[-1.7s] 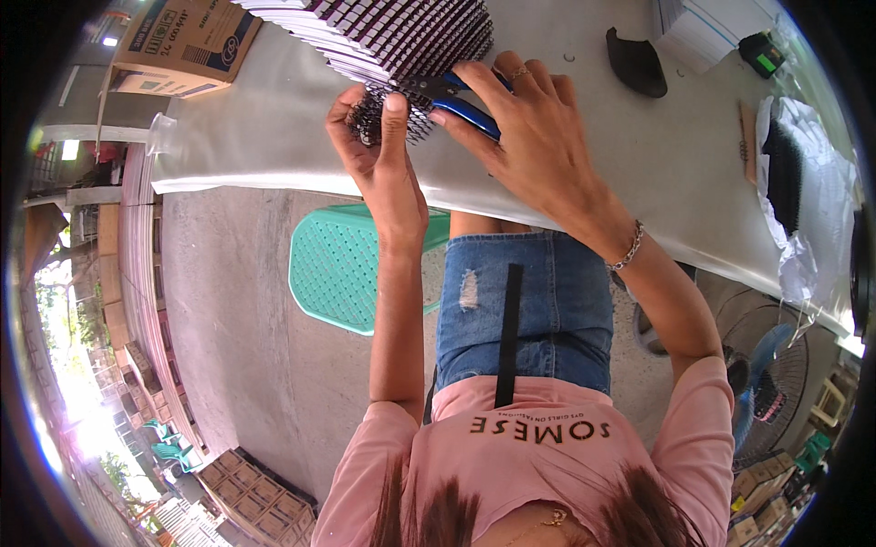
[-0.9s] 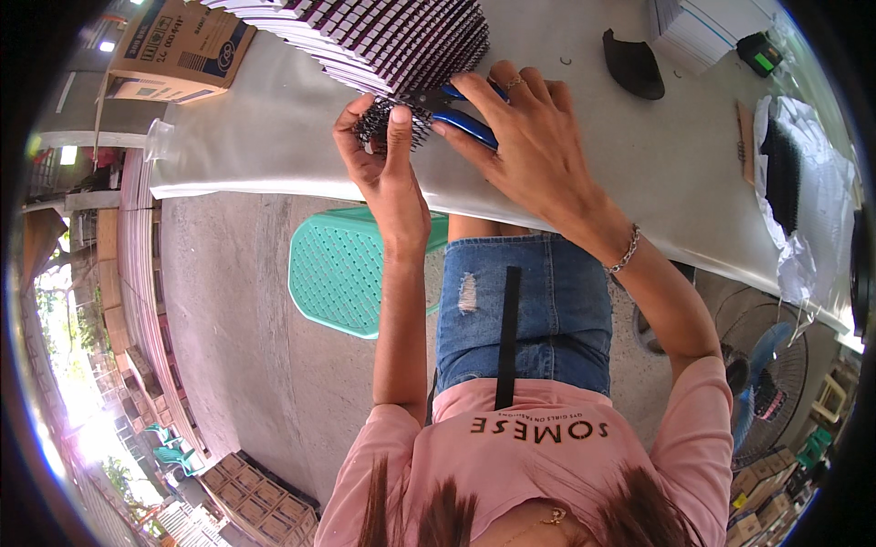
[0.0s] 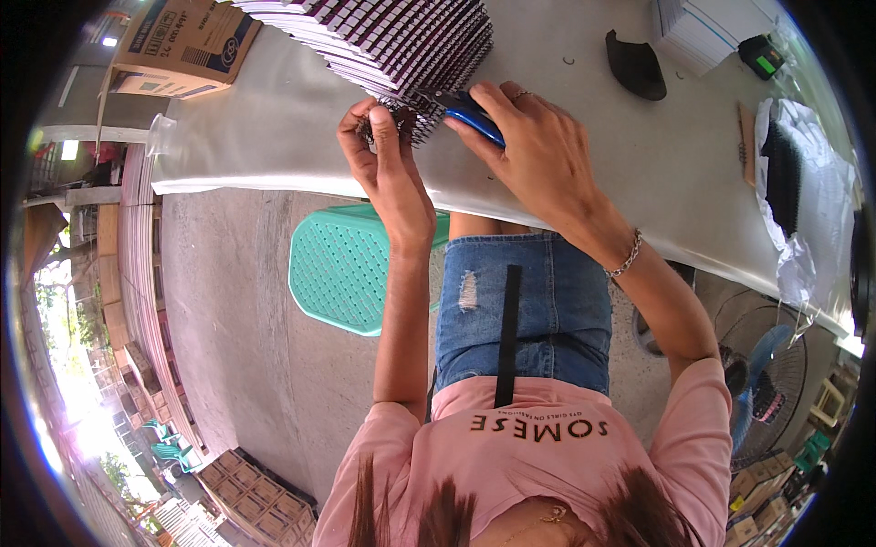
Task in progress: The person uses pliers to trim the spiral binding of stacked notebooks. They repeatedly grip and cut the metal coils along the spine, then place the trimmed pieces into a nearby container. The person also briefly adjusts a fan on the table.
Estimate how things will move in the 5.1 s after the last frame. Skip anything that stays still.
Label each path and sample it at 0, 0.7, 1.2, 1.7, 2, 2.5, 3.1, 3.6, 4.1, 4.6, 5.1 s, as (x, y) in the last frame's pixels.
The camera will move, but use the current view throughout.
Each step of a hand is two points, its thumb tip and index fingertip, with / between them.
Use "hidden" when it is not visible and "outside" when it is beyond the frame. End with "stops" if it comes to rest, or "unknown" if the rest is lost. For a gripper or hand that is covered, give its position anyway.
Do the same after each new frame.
blue-handled cutting pliers: (465, 114) (458, 117) (463, 118) (482, 123) (469, 121) (466, 124) (466, 122) (469, 123) (481, 124) stops
bunch of black spiral coil offcuts: (372, 131) (382, 133) (389, 134) (379, 138) (393, 138) (400, 134) (399, 135) (400, 134) (392, 136) (401, 132) (392, 133)
left hand: (380, 113)/(370, 100) (401, 114)/(389, 105) (415, 117)/(390, 105) (398, 118)/(385, 111) (420, 120)/(392, 110) (427, 120)/(410, 110) (427, 120)/(409, 109) (424, 119)/(408, 111) (413, 121)/(398, 113) (428, 127)/(411, 113) (420, 130)/(412, 110)
right hand: (449, 132)/(473, 103) (445, 135)/(467, 107) (449, 138)/(474, 99) (464, 138)/(486, 107) (457, 140)/(477, 101) (453, 137)/(473, 109) (450, 140)/(473, 102) (454, 135)/(474, 108) (468, 140)/(490, 105) stops

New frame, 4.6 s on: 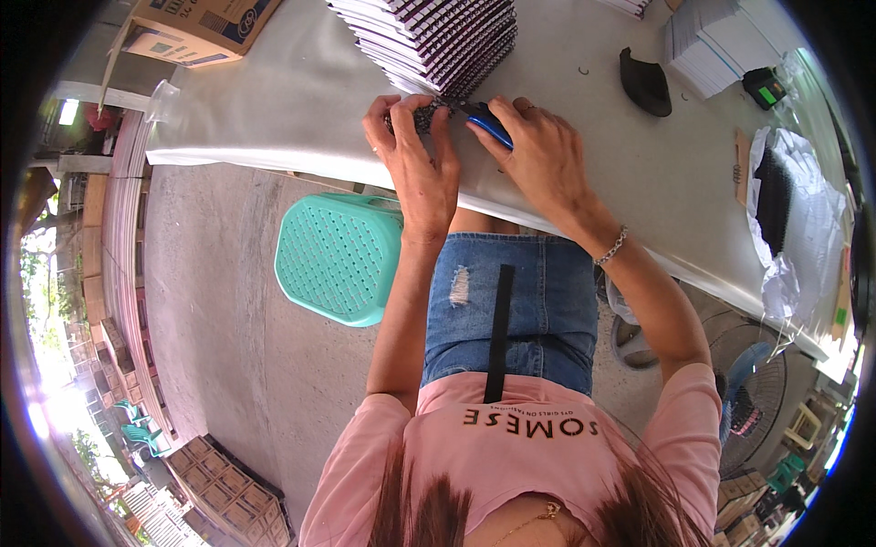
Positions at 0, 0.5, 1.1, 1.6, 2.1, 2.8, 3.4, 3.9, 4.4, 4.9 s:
blue-handled cutting pliers: (485, 120) (489, 120) (488, 121) (490, 123) (487, 125) (485, 124) (489, 125) (490, 124) (483, 124) (572, 104)
bunch of black spiral coil offcuts: (415, 119) (406, 118) (409, 121) (411, 122) (411, 122) (411, 122) (412, 124) (419, 123) (418, 123) (433, 123)
left hand: (441, 118)/(427, 101) (434, 119)/(429, 99) (446, 124)/(433, 101) (447, 121)/(435, 104) (445, 123)/(432, 104) (437, 119)/(422, 103) (436, 119)/(419, 103) (453, 128)/(427, 97) (446, 128)/(425, 98) (453, 137)/(435, 109)
right hand: (473, 132)/(495, 111) (474, 135)/(498, 105) (477, 137)/(497, 104) (480, 140)/(503, 106) (479, 134)/(499, 112) (482, 138)/(498, 114) (484, 134)/(507, 120) (488, 137)/(504, 108) (483, 133)/(499, 112) (557, 125)/(579, 89)

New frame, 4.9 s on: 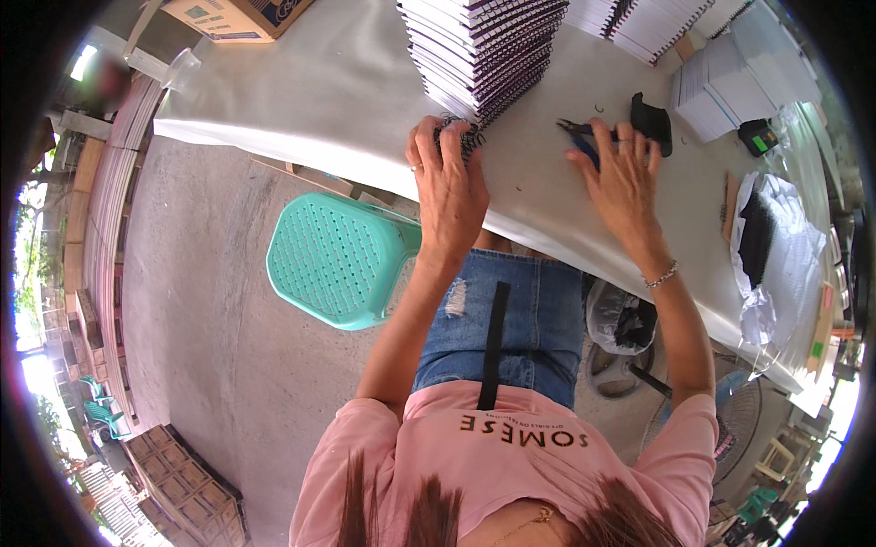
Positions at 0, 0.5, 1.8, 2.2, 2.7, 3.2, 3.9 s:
blue-handled cutting pliers: (583, 138) (620, 152) (620, 152) (620, 152) (620, 152) (620, 152) (607, 153)
bunch of black spiral coil offcuts: (457, 138) (445, 139) (568, 139) (685, 312) hidden hidden hidden
left hand: (472, 154)/(463, 125) (441, 162)/(424, 112) (485, 175)/(495, 153) (474, 167)/(482, 154) (488, 161)/(488, 154) (491, 171)/(496, 163) (326, 11)/(321, 2)
right hand: (566, 155)/(590, 125) (450, 188)/(447, 126) (548, 131)/(560, 125) (711, 286)/(683, 295) (670, 334)/(651, 330) (734, 301)/(737, 295) (598, 163)/(624, 137)

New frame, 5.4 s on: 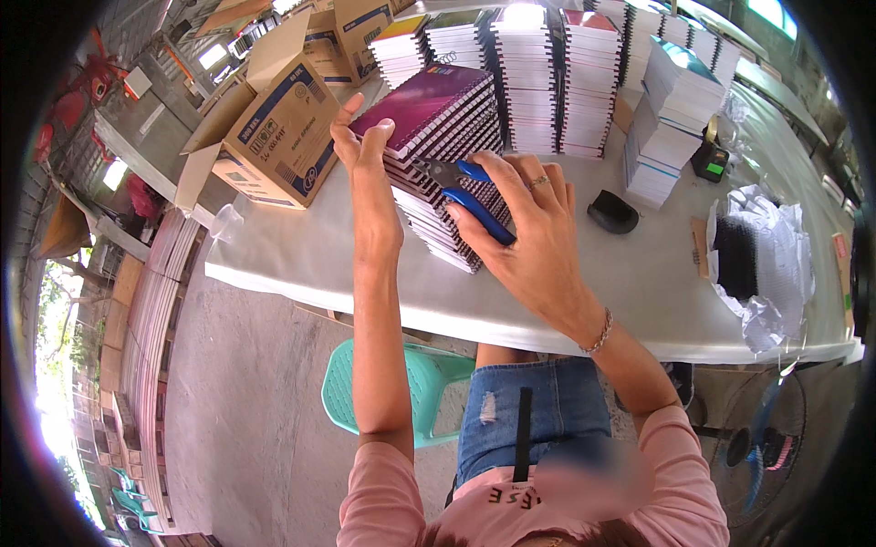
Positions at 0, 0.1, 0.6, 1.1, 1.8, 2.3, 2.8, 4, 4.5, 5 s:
blue-handled cutting pliers: (465, 190) (461, 194) (468, 201) (468, 204) (472, 214) (466, 220) (475, 219) (476, 230) (462, 226) (476, 232)
right hand: (454, 215)/(480, 162) (454, 215)/(476, 164) (456, 222)/(479, 170) (453, 223)/(470, 193) (455, 228)/(466, 213) (453, 235)/(464, 211) (464, 238)/(487, 190) (460, 241)/(466, 227) (463, 245)/(469, 231) (470, 245)/(485, 208)

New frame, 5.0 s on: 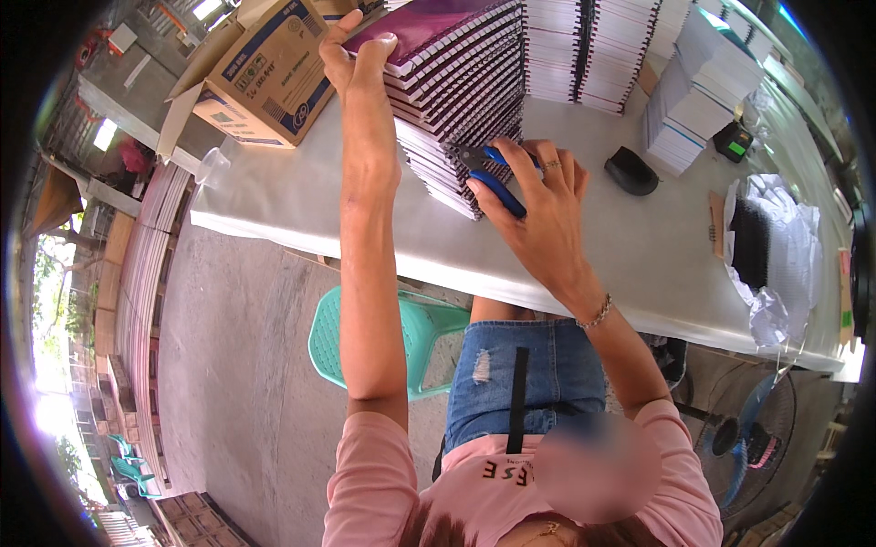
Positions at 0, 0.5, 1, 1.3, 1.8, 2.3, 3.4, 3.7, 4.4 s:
blue-handled cutting pliers: (487, 172) (494, 182) (490, 182) (497, 183) (494, 184) (502, 186) (500, 196) stops
right hand: (479, 188)/(499, 147) (479, 196)/(499, 154) (474, 198)/(483, 180) (484, 201)/(502, 167) (482, 201)/(499, 157) (485, 202)/(505, 168) (483, 210)/(492, 189) (484, 211)/(504, 167) (486, 209)/(496, 185)

